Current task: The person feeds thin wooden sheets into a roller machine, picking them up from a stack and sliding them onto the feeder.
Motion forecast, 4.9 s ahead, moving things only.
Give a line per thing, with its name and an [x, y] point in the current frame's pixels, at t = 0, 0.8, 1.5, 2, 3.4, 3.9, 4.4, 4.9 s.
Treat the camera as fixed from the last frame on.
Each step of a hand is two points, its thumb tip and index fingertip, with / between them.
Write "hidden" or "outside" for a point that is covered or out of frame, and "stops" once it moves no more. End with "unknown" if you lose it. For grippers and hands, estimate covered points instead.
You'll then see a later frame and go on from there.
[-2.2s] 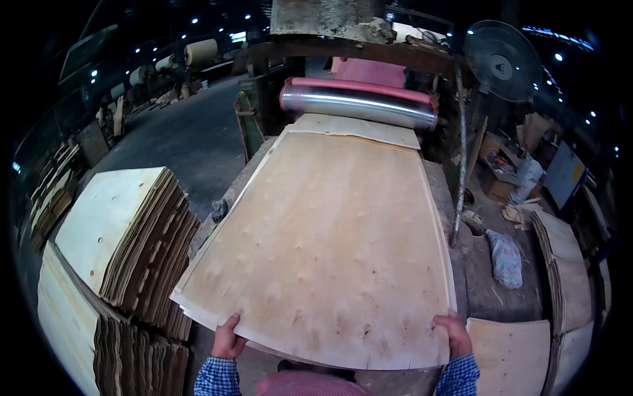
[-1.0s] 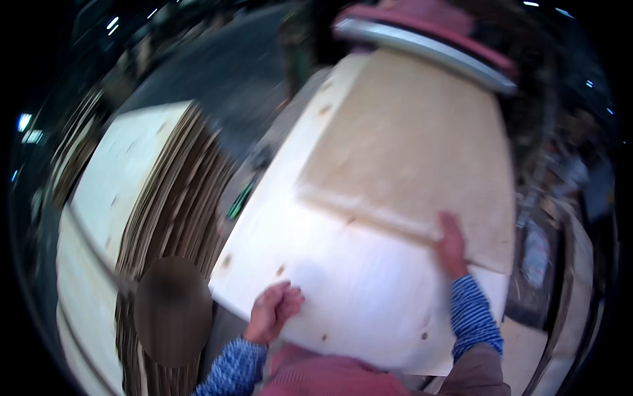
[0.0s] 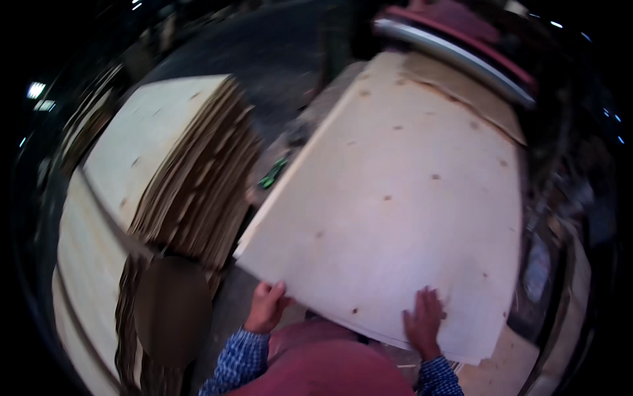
pale knotted veneer sheet: [405, 193] [446, 173] [434, 117] [451, 90] hidden hidden hidden hidden
pale knotted veneer sheet: hidden hidden [376, 220] [434, 183] [462, 115] [484, 84] stops
pale knotted veneer sheet: hidden hidden hidden hidden [382, 229] [415, 187] [458, 194] [463, 202]
left hand: [282, 281]/[286, 273] [303, 267]/[309, 255] [255, 229]/[251, 231] [232, 261]/[246, 250] [253, 233]/[252, 231] [240, 227]/[240, 227] [300, 268]/[306, 258] [286, 294]/[291, 281]
right hand: [406, 313]/[421, 294] [421, 333]/[433, 304] [447, 178]/[452, 164] [420, 267]/[428, 252] [459, 191]/[459, 170] [447, 196]/[451, 187] [383, 334]/[401, 312] [409, 351]/[419, 330]

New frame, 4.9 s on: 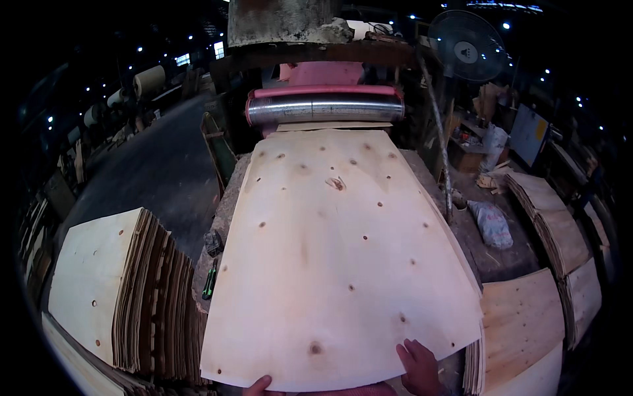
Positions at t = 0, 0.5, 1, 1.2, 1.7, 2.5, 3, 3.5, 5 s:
pale knotted veneer sheet: [334, 238] [324, 177] [303, 172] [287, 177] [287, 177] hidden hidden hidden hidden
pale knotted veneer sheet: hidden [337, 309] [337, 309] [298, 271] [303, 263] [301, 278] [327, 239] [320, 179] [319, 128]
pale veneer sheet with split edge: hidden hidden hidden hidden hidden hidden hidden [313, 296] [290, 249]
left hand: [268, 373]/[268, 362] [251, 291]/[259, 289] [242, 378]/[245, 376] [243, 374]/[245, 372] [235, 366]/[237, 364] [254, 355]/[249, 345] [272, 356]/[272, 344] [216, 328]/[213, 326] [226, 367]/[224, 349]
right hand: [404, 363]/[398, 344] [378, 257]/[369, 239] [355, 216]/[356, 207] [367, 252]/[366, 242] [391, 337]/[391, 319] [376, 353]/[379, 330] [399, 353]/[391, 331] [365, 235]/[358, 219] [400, 366]/[393, 344]

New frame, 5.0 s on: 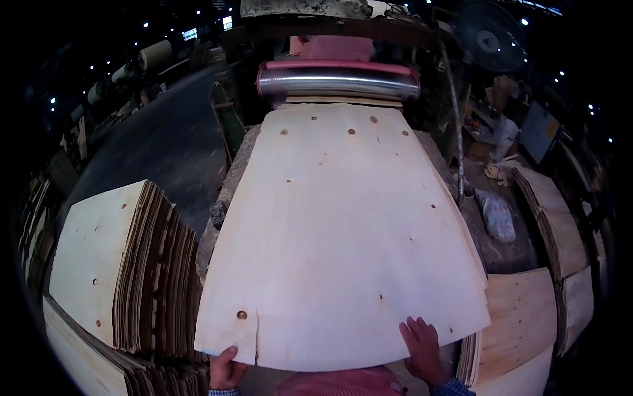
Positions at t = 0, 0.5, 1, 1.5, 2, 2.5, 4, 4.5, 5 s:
pale veneer sheet with split edge: [341, 218] [341, 163] [341, 138] [356, 109] [356, 109] hidden hidden hidden hidden
pale wood veneer sheet: hidden [342, 307] [323, 257] [349, 218] [353, 208] [346, 185] [333, 115] hidden hidden
pale wood veneer sheet: hidden hidden hidden hidden hidden [338, 328] [318, 230] [337, 214] [344, 157]
left hand: [234, 345]/[231, 326] [225, 289]/[222, 286] [224, 303]/[220, 301] [256, 339]/[263, 327] [275, 332]/[277, 318] [253, 283]/[262, 277] [262, 325]/[263, 311] [265, 352]/[262, 330] [235, 281]/[232, 281]
right hand: [408, 351]/[403, 327] [389, 249]/[382, 225] [367, 201]/[369, 190] [381, 336]/[388, 315] [417, 327]/[414, 306] [406, 290]/[397, 267] [377, 349]/[381, 319] [417, 347]/[413, 322] [396, 223]/[389, 202]

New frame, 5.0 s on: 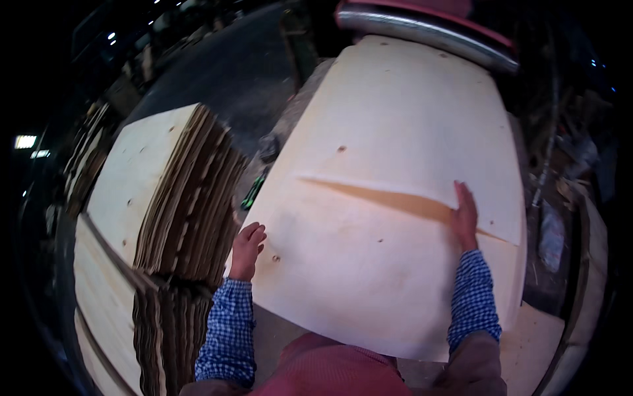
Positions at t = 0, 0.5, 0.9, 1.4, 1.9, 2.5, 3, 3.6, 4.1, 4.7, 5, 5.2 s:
pale wood veneer sheet: [415, 119] [411, 86] [411, 86] [411, 86] hidden hidden hidden hidden hidden hidden hidden hidden
pale wood veneer sheet: [366, 262] [374, 214] [371, 217] [377, 203] [412, 177] [424, 98] [412, 70] [412, 70] hidden hidden hidden hidden
pale wood veneer sheet: hidden hidden hidden [348, 312] [348, 312] [364, 233] [386, 194] [383, 188] [384, 183] [385, 183] [396, 170] [405, 135]
left hand: [260, 230]/[259, 226] [239, 240]/[237, 241] [224, 243]/[232, 233] [275, 278]/[284, 262] [291, 254]/[298, 245] [243, 244]/[241, 248] [217, 265]/[228, 259] [267, 303]/[280, 299] [227, 274]/[227, 270] [283, 295]/[288, 283] [299, 293]/[305, 278] [304, 227]/[309, 222]
right hand: [455, 210]/[455, 183] [436, 200]/[442, 187] [423, 312]/[432, 297] [405, 332]/[420, 308] [433, 314]/[442, 285] [442, 175]/[448, 161] [414, 307]/[424, 290] [393, 344]/[412, 315] [395, 346]/[411, 321] [378, 352]/[399, 325] [401, 336]/[417, 310] [423, 260]/[432, 230]

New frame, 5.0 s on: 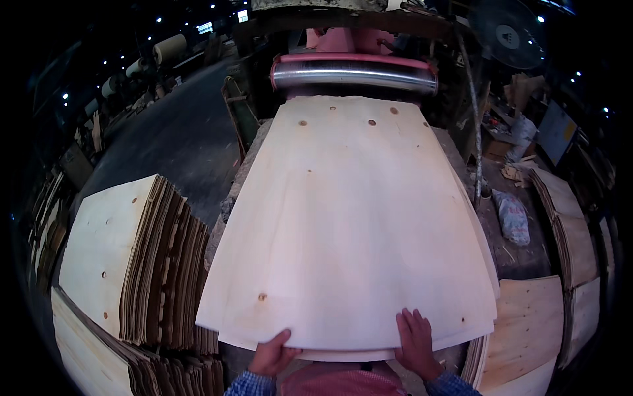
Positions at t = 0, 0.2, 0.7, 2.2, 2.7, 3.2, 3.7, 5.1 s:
pale wood veneer sheet: [346, 208] [347, 175] [349, 143] hidden hidden hidden hidden hidden
pale knotted veneer sheet: hidden [346, 317] [329, 268] [379, 227] [378, 224] [360, 207] stops
left hand: [289, 329]/[290, 316] [278, 271]/[281, 267] [219, 313]/[219, 312] [274, 328]/[283, 326] [263, 352]/[273, 354] [275, 335]/[287, 323] [280, 328]/[290, 324] [280, 331]/[278, 328]
right hand: [396, 343]/[401, 315] [392, 275]/[390, 247] [375, 205]/[380, 191] [406, 341]/[412, 317] [475, 281]/[483, 277] [472, 282]/[484, 279] [477, 280]/[477, 282] [465, 281]/[472, 268]

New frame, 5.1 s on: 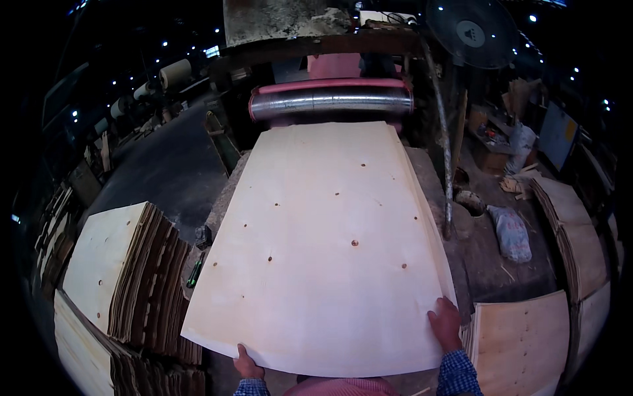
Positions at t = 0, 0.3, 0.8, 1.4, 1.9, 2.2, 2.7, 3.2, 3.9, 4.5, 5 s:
pale knotted veneer sheet: [324, 233] [322, 232] [323, 233] [327, 235] [324, 223] [316, 225] stops
left hand: [239, 346]/[240, 343] [245, 345]/[246, 342] [250, 361]/[267, 372] [239, 345]/[250, 348] [239, 338]/[253, 331] [259, 329]/[268, 327] [257, 328]/[267, 327] stops
right hand: [432, 315]/[442, 300] [436, 311]/[444, 308] [446, 292]/[439, 286] [439, 312]/[433, 304] [451, 297]/[441, 287] [432, 305]/[435, 297] [429, 302]/[439, 294] [430, 303]/[438, 290] stops

